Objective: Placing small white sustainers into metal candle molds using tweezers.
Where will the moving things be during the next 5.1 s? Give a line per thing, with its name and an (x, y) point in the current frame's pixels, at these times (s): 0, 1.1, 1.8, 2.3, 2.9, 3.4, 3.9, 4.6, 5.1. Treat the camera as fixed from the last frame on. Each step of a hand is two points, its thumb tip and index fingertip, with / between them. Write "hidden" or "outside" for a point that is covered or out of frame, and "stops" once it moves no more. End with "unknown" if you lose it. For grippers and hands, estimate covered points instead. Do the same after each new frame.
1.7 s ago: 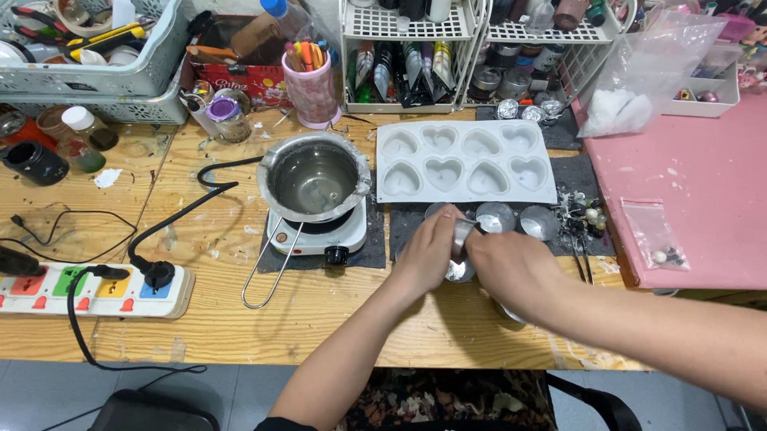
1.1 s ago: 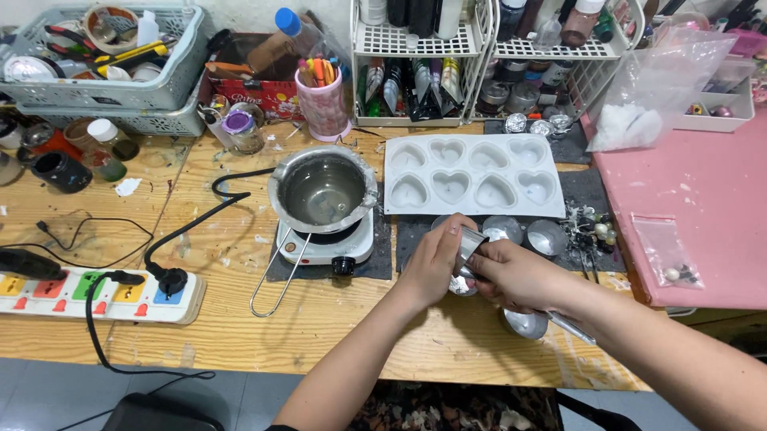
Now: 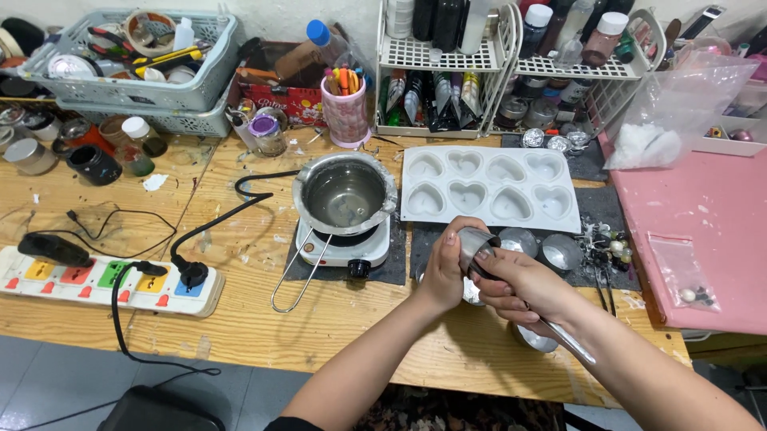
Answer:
metal spoon: (545, 321) (520, 326) (545, 277) (562, 287) (503, 241) (524, 269) (545, 296) (371, 173) (381, 164)
small metal candle cup: (475, 248) (462, 245) (465, 243) (476, 233) (471, 244) (478, 249) (471, 239) (458, 236) (455, 236)
left hand: (451, 234)/(482, 234) (429, 233)/(468, 230) (444, 221)/(469, 227) (447, 213)/(475, 220) (447, 210)/(482, 228) (460, 220)/(482, 237) (451, 222)/(476, 223) (425, 211)/(454, 222) (425, 213)/(460, 221)
right hand: (481, 257)/(485, 280) (468, 254)/(466, 274) (492, 228)/(493, 265) (522, 240)/(521, 271) (522, 262)/(511, 238) (504, 274)/(499, 263) (474, 252)/(481, 272) (366, 187)/(385, 168) (374, 177)/(393, 165)

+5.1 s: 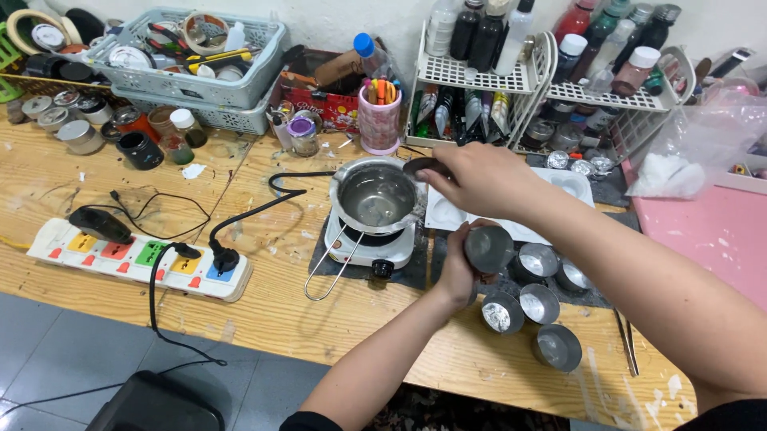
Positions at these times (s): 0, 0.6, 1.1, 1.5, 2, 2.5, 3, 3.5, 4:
metal spoon: (429, 170) (571, 253) (629, 253) (641, 296) (636, 252) (616, 249) (636, 260) (671, 273) (647, 336)
small metal candle cup: (488, 248) (509, 262) (562, 259) (599, 309) (586, 262) (601, 267) (608, 277) stops
small metal candle cup with shiny bottom: (501, 314) (501, 314) (501, 314) (515, 309) (516, 309) (517, 305) (555, 263) (563, 262) (569, 264)
left hand: (461, 223)/(495, 234) (479, 242)/(516, 239) (524, 248)/(536, 226) (545, 330)/(540, 307) (530, 334)/(530, 292) (531, 328)/(531, 284) (573, 288)/(571, 245) (580, 283)/(576, 241) (567, 261)/(562, 236)
right hand: (422, 181)/(440, 172) (541, 272)/(543, 254) (597, 257)/(601, 250) (621, 308)/(629, 301) (609, 261)/(614, 261) (591, 258)/(595, 249) (625, 267)/(619, 262) (639, 269)/(657, 268) (623, 324)/(641, 340)

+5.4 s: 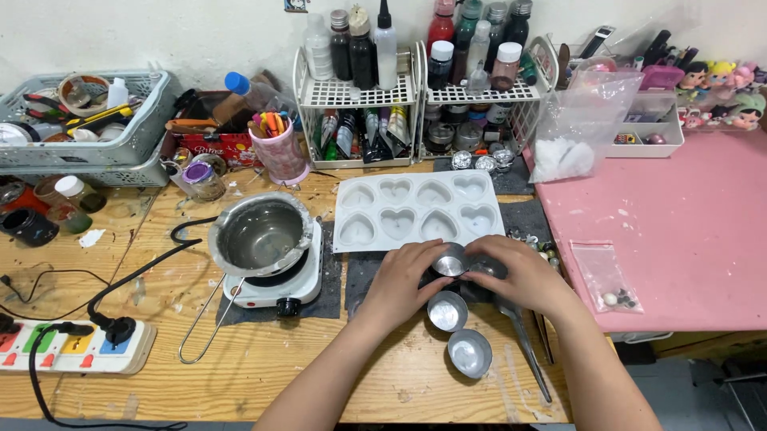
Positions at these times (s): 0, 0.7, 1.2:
small metal candle cup: (484, 267) (490, 245) (453, 261)
left hand: (448, 284)/(446, 247) (439, 264)/(446, 241) (432, 267)/(433, 252)
right hand: (468, 278)/(469, 252) (491, 276)/(495, 231) (457, 289)/(459, 235)

